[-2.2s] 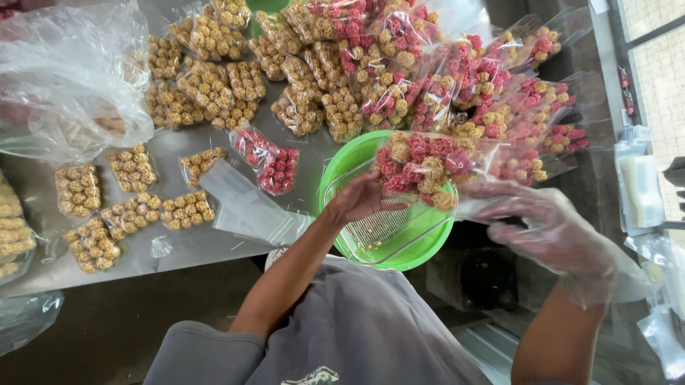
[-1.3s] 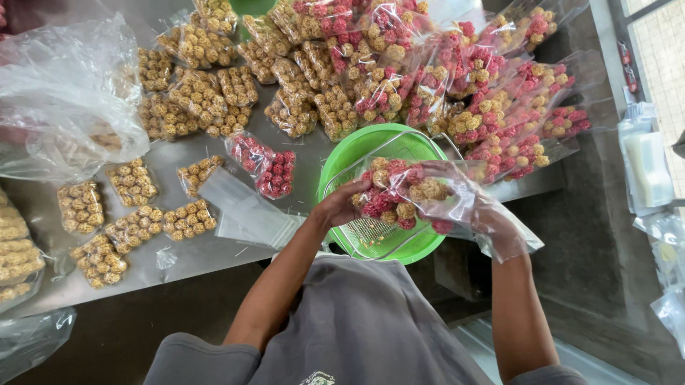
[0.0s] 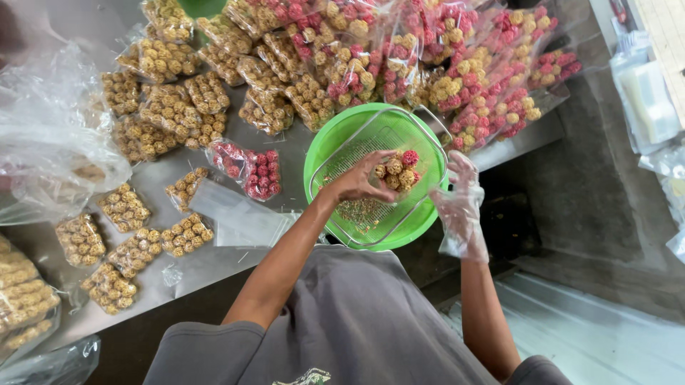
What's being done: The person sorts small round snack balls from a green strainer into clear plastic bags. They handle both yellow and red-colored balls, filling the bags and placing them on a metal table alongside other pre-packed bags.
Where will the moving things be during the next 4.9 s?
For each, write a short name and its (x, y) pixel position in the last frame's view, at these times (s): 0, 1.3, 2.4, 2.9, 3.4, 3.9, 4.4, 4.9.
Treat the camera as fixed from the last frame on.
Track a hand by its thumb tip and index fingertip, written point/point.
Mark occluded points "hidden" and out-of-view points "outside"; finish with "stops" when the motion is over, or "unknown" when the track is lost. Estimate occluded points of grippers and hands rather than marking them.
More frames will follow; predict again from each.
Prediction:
clear bag for snack balls: (399, 173) (395, 200) (384, 221) (399, 200) (412, 164) (397, 160) (393, 166) (387, 168)
packed bag of red and yellow balls: (471, 127) (471, 127) (471, 127) (471, 127) (510, 114) (538, 123) (514, 110) (495, 117)
left hand: (392, 203)/(396, 154) (392, 173)/(399, 170) (410, 186)/(406, 171) (392, 161)/(397, 162) (401, 154)/(398, 152) (381, 149)/(380, 148) (376, 155)/(371, 153) (373, 159)/(365, 158)
right hand: (429, 186)/(454, 154) (415, 162)/(410, 165) (412, 185)/(407, 190) (428, 172)/(428, 161) (504, 122)/(516, 106) (561, 114)/(552, 118) (507, 110)/(502, 113) (492, 65)/(500, 48)

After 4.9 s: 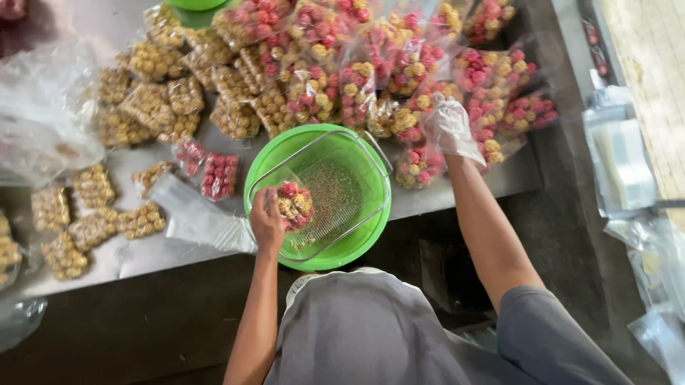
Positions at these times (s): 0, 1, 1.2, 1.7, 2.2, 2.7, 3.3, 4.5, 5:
clear bag for snack balls: (292, 204) (323, 228) (315, 219) (307, 230) (289, 205) (286, 210) (264, 206) (295, 211) (299, 205)
left hand: (274, 194)/(272, 191) (305, 203)/(323, 212) (305, 206)/(324, 210) (280, 215)/(312, 213) (299, 227)/(275, 198) (208, 187)/(219, 170) (224, 207)/(242, 190) (265, 214)/(281, 179) (274, 206)/(290, 173)
right hand: (425, 114)/(436, 98) (336, 219)/(336, 219) (324, 217)/(334, 209) (326, 206)/(335, 200) (342, 236)/(333, 189) (306, 247)/(323, 198) (363, 216)/(375, 202) (377, 219)/(359, 198) (372, 200)/(364, 195)

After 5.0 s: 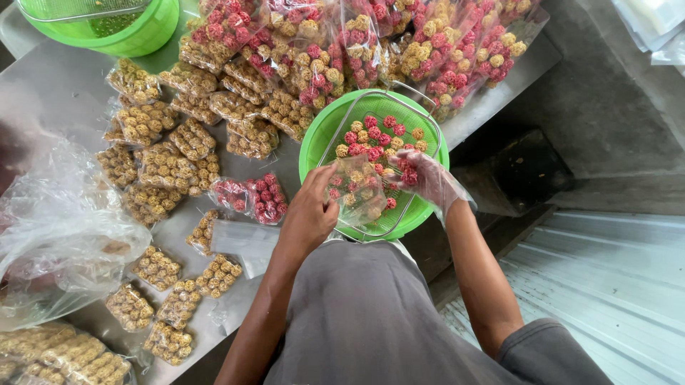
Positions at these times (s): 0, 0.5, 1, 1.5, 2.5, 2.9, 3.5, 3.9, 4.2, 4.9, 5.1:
clear bag for snack balls: (354, 189) (346, 197) (335, 205) (352, 195) (355, 200) (355, 200) (340, 190) stops
handful of red snack balls: (407, 171) (384, 163) (362, 155) (389, 160) (392, 172) (355, 193) hidden hidden hidden hidden hidden
handful of red snack balls: hidden hidden hidden hidden hidden hidden (368, 130) (380, 107) (377, 109) (368, 114) (338, 171)
left hand: (331, 201)/(331, 163) (321, 211)/(319, 175) (311, 219)/(305, 183) (331, 208)/(326, 168) (333, 215)/(328, 175) (338, 217)/(331, 175) (321, 222)/(316, 183) (318, 221)/(314, 182) (318, 218)/(311, 179) (324, 218)/(313, 176) (331, 211)/(320, 167)
right hand: (411, 154)/(401, 153) (374, 151)/(376, 144) (360, 159)/(358, 145) (404, 152)/(382, 133) (425, 140)/(378, 143) (363, 177)/(351, 165) (368, 140)/(358, 117) (382, 111)/(376, 108) (402, 126)/(399, 123) (363, 129)/(357, 104) (333, 192)/(325, 167)

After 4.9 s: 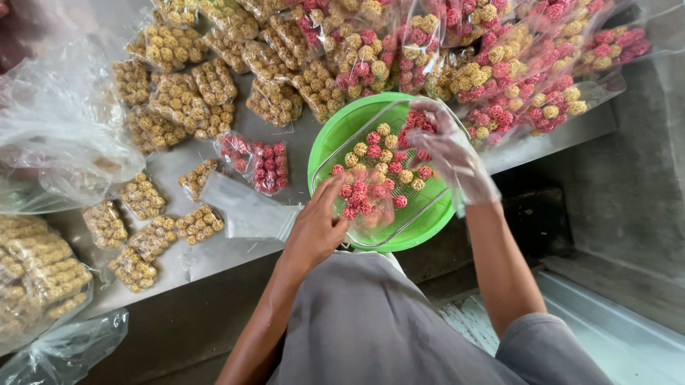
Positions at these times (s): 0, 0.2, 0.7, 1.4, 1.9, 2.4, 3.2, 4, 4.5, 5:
clear bag for snack balls: (365, 199) (362, 198) (360, 195) (365, 197) (356, 192) (357, 194) (350, 206) (362, 199) (358, 194) (370, 196)
handful of red snack balls: (418, 126) (373, 179) hidden hidden hidden hidden hidden hidden hidden hidden
left hand: (340, 219)/(342, 172) (349, 215)/(353, 166) (335, 223)/(337, 174) (356, 217)/(352, 168) (329, 226)/(331, 180) (335, 226)/(333, 176) (322, 246)/(328, 202) (350, 224)/(346, 174) (333, 230)/(332, 179) (350, 229)/(347, 181)
right hand: (409, 140)/(411, 112) (360, 198)/(361, 171) (399, 159)/(405, 145) (384, 203)/(385, 162) (385, 151)/(387, 120) (390, 148)/(397, 118) (356, 169)/(348, 150) (378, 207)/(373, 182) (388, 181)/(383, 173) (410, 192)/(405, 170)

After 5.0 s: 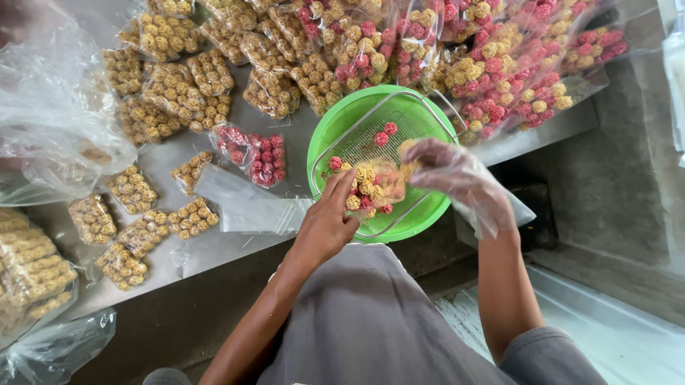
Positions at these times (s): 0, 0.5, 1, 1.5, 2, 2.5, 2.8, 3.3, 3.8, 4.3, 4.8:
clear bag for snack balls: (372, 186) (371, 187) (372, 188) (373, 185) (366, 181) (370, 186) (357, 174) (352, 174) (358, 182) (354, 166) (355, 152)
handful of yellow snack balls: hidden hidden hidden hidden hidden (413, 168) (407, 184) (397, 194) (407, 177) hidden hidden
left hand: (352, 219)/(349, 171) (348, 216)/(347, 164) (351, 216)/(350, 163) (353, 211)/(354, 158) (346, 211)/(345, 160) (343, 212)/(343, 161) (334, 203)/(330, 148) (331, 205)/(327, 149) (342, 206)/(343, 155) (335, 190)/(331, 136) (334, 175)/(335, 110)
right hand: (413, 181)/(408, 159) (433, 166)/(418, 151) (408, 178)/(408, 167) (440, 144)/(433, 136) (438, 161)/(435, 161) (412, 174)/(407, 167) (414, 174)/(402, 173) (401, 170)/(387, 178) (415, 168)/(404, 159) (411, 162)/(409, 157) (389, 185)/(388, 173)

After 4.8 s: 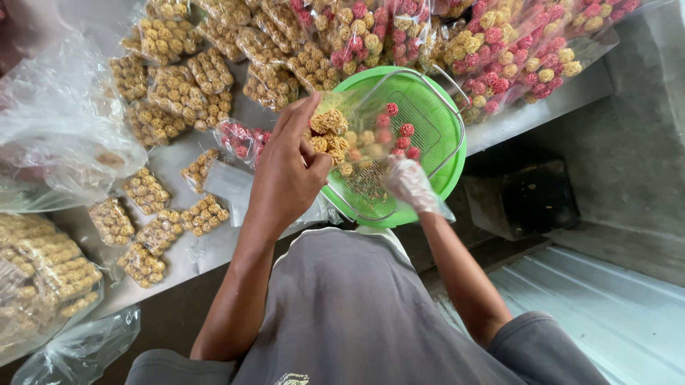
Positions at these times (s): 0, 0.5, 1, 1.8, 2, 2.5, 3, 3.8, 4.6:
clear bag for snack balls: (340, 130) (366, 167) (364, 142) (324, 143) (318, 145) (325, 154) (333, 154) (318, 157) (319, 159)
left hand: (321, 156)/(317, 90) (335, 174)/(345, 138) (329, 167)/(337, 109) (294, 170)/(289, 114) (286, 174)/(282, 119) (296, 179)/(292, 127) (306, 176)/(305, 127) (293, 181)/(289, 135) (295, 184)/(291, 134)
right hand: (387, 172)/(386, 161) (422, 158)/(428, 142) (423, 154)/(432, 137) (420, 121)/(424, 111) (409, 121)/(408, 101) (388, 131)/(374, 112) (448, 127)/(452, 122) (427, 132)/(429, 123) (426, 131)/(429, 129)

